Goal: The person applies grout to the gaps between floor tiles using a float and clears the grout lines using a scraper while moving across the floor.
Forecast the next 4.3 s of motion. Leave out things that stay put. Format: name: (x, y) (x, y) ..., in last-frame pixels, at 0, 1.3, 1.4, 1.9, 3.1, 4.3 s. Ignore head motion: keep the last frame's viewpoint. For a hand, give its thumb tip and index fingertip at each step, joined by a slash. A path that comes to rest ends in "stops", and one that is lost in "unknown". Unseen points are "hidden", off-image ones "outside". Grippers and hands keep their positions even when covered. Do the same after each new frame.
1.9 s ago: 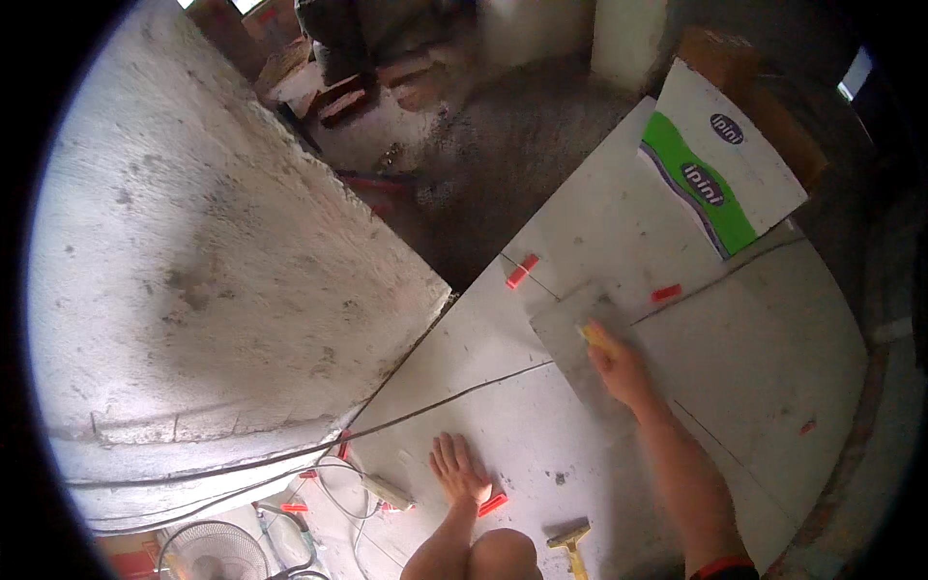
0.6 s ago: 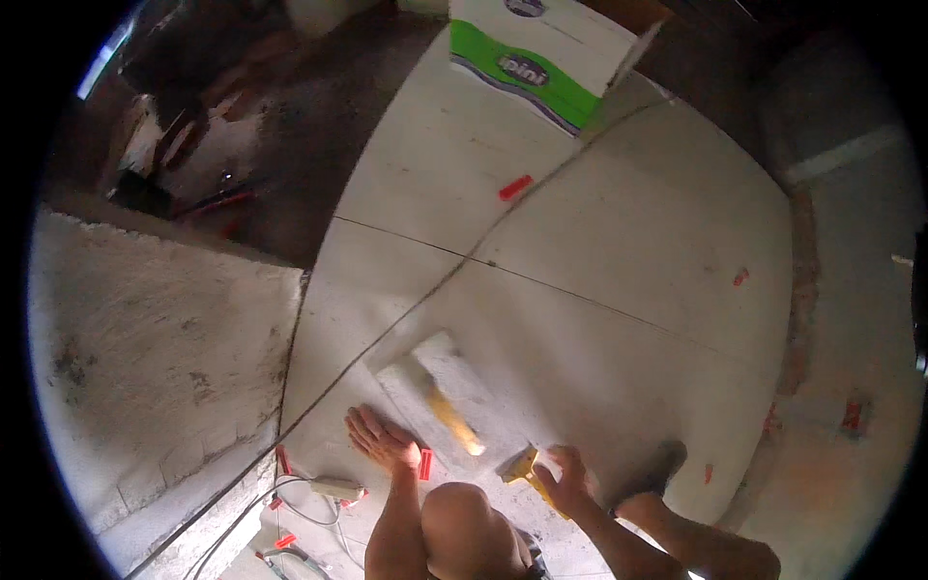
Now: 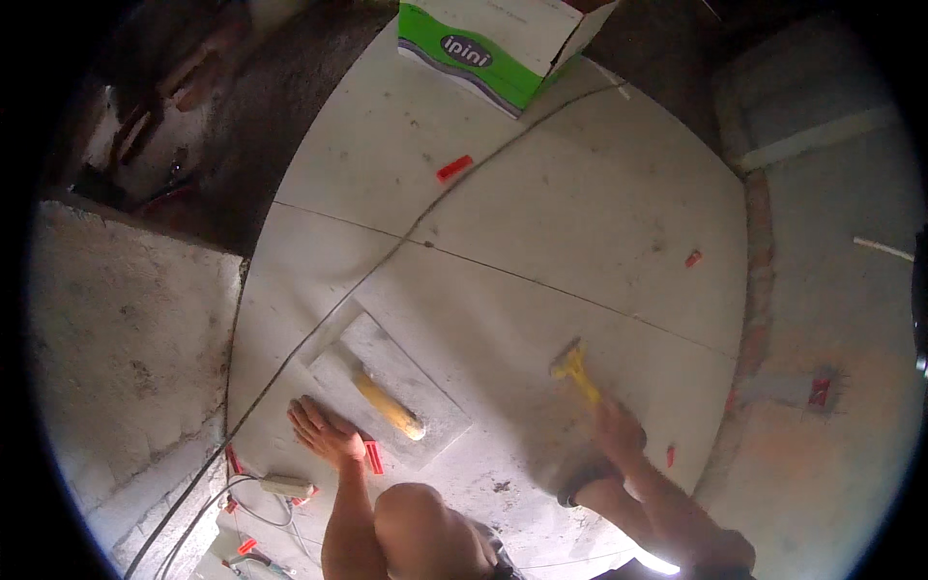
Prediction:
yellow scraper: (576, 371) (629, 294) (675, 346) (672, 327) (658, 321) (676, 325)
left hand: (332, 411)/(304, 397) (305, 417)/(283, 404) (299, 426)/(286, 418) (351, 384)/(316, 375) (353, 397)/(318, 388) (352, 397)/(320, 387)
right hand: (594, 411)/(601, 400) (666, 346)/(666, 331) (686, 361)/(686, 348) (689, 349)/(684, 357) (677, 342)/(678, 328) (686, 341)/(687, 330)

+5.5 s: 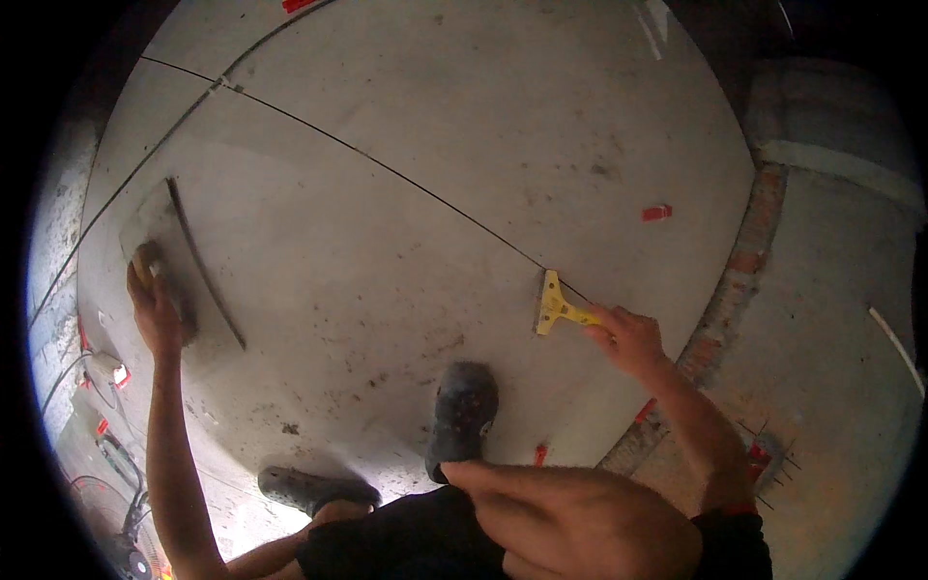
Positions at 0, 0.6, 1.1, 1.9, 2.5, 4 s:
yellow scraper: (564, 309) (563, 300) (556, 292) (576, 301) (581, 302) (543, 278)
right hand: (591, 333)/(597, 311) (587, 312)/(599, 307) (589, 310)/(602, 301) (598, 313)/(611, 304) (603, 312)/(617, 308) (578, 298)/(593, 297)

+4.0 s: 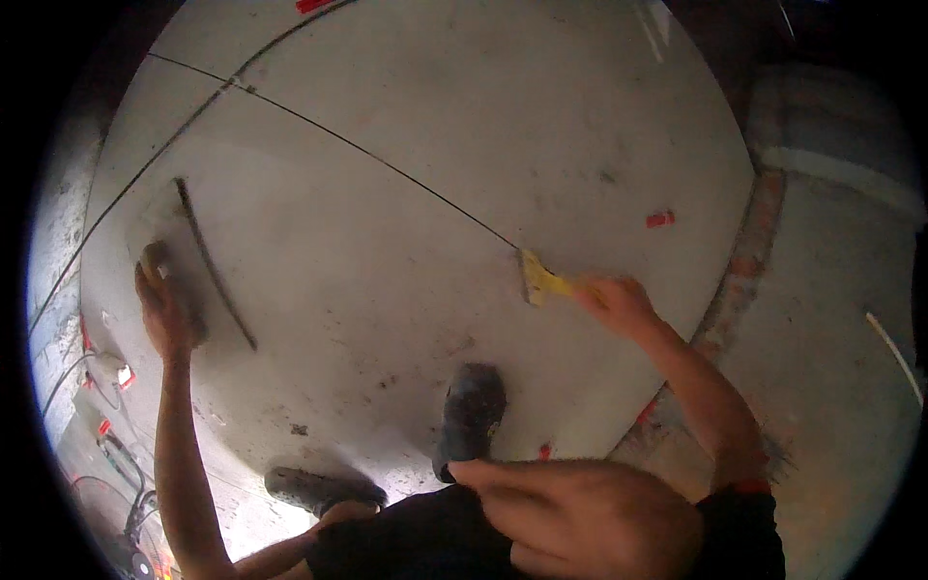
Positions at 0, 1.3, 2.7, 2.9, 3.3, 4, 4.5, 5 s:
yellow scraper: (548, 281) (597, 270) (597, 287) (557, 251) (534, 236) (552, 261) (569, 259) (493, 189)
left hand: (163, 275)/(138, 260) (164, 275)/(139, 259) (163, 274)/(139, 261) (163, 276)/(138, 263) (178, 276)/(159, 253) (185, 279)/(160, 260) (175, 278)/(151, 260) (175, 279)/(153, 259)
right hand: (583, 301)/(597, 299) (613, 305)/(611, 322) (607, 307)/(617, 328) (579, 283)/(593, 304) (555, 269)/(565, 290) (571, 300)/(575, 277) (591, 305)/(588, 270) (536, 250)/(523, 213)

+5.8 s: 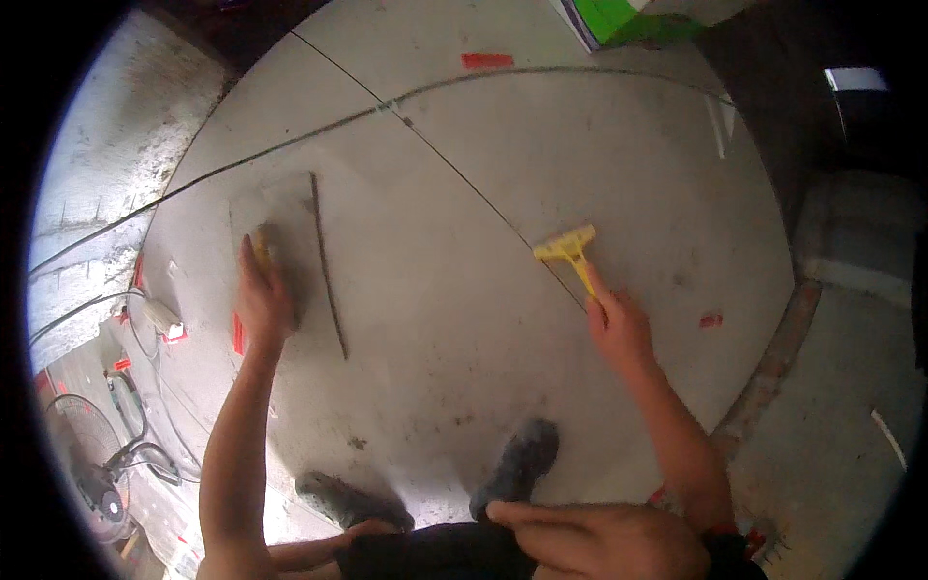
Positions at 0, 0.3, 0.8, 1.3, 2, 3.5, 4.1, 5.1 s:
yellow scraper: (574, 255) (545, 227) (591, 274) (585, 269) (567, 249) (561, 239) (559, 244) (448, 131)
left hand: (273, 262)/(250, 235) (273, 265)/(250, 238) (277, 265)/(251, 236) (275, 266)/(250, 237) (277, 265)/(253, 237) (278, 260)/(254, 233) (282, 264)/(257, 237) (298, 273)/(260, 243)
right hand: (593, 302)/(593, 268) (575, 274)/(574, 248) (611, 318)/(612, 288) (595, 320)/(597, 285) (581, 302)/(582, 264) (572, 297)/(573, 258) (576, 289)/(579, 258) (469, 152)/(475, 135)

